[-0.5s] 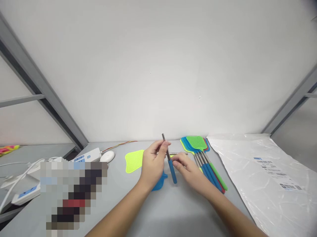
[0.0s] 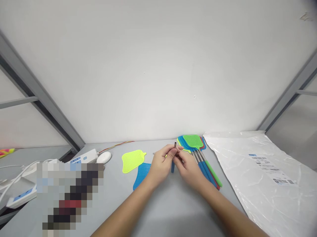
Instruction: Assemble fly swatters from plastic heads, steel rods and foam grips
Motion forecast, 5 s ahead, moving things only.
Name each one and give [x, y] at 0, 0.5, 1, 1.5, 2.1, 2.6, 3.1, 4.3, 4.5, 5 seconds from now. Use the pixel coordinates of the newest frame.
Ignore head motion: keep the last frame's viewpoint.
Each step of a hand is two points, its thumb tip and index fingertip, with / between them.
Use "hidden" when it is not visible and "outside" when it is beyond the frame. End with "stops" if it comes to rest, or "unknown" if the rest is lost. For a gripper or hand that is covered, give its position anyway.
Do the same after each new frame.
steel rod with blue foam grip: [174, 158] [173, 158] [173, 158] [174, 160] [157, 149] [152, 158] [153, 157] [184, 155] [184, 156] [187, 156]
left hand: [176, 149]/[182, 149] [175, 152]/[181, 152] [176, 153]/[182, 150] [176, 155]/[182, 152] [148, 138]/[154, 140] [141, 148]/[146, 150] [141, 150]/[146, 152] [165, 170]/[167, 174] [166, 171]/[165, 178] [167, 171]/[167, 175]
right hand: [173, 156]/[173, 162] [173, 157]/[173, 164] [173, 158]/[175, 166] [174, 159]/[174, 167] [166, 165]/[169, 170] [164, 170]/[173, 177] [169, 165]/[170, 172] [187, 146]/[191, 155] [187, 146]/[189, 155] [187, 146]/[188, 157]

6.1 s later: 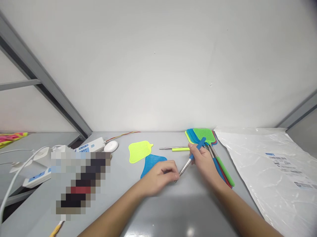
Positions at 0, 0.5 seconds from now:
steel rod with blue foam grip: [192, 157] [196, 152]
left hand: [178, 175]/[176, 182] [166, 160]/[169, 158]

